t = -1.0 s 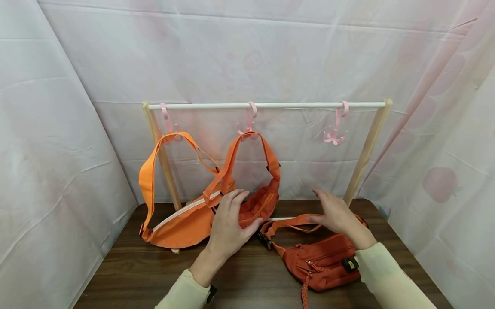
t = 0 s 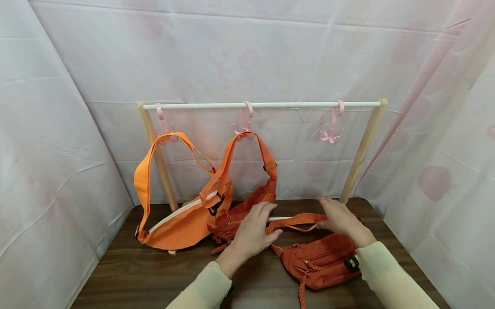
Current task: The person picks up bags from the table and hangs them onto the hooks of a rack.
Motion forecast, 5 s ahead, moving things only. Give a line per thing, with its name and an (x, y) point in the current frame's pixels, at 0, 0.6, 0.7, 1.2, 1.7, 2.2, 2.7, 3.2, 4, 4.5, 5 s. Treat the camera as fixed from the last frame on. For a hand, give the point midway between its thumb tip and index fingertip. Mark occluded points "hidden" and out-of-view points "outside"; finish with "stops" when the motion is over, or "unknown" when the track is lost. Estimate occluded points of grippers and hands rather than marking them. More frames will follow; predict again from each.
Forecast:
rust-orange waist bag with braided zipper pull: (322, 260) (322, 260) (322, 260) (322, 260) (321, 262) (320, 262) (320, 265) (319, 267) (319, 269) (310, 257) (314, 237)
left hand: (279, 220) (288, 222) (289, 222) (293, 225) (289, 233) (293, 235) (299, 222) (296, 209) (302, 199) (301, 190) (304, 174)
right hand: (315, 213) (317, 218) (316, 219) (315, 222) (316, 229) (317, 222) (316, 212) (321, 203) (326, 194) (329, 188) (337, 175)

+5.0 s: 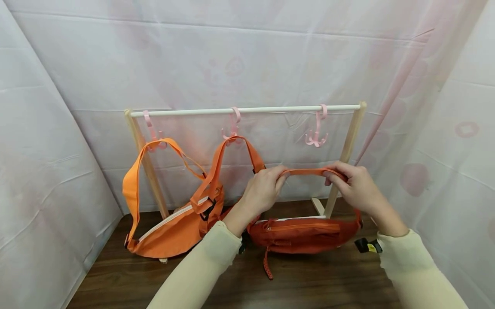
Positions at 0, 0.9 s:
rust-orange waist bag with braided zipper pull: (302, 235) (309, 217)
left hand: (291, 175) (288, 148)
right hand: (323, 175) (335, 149)

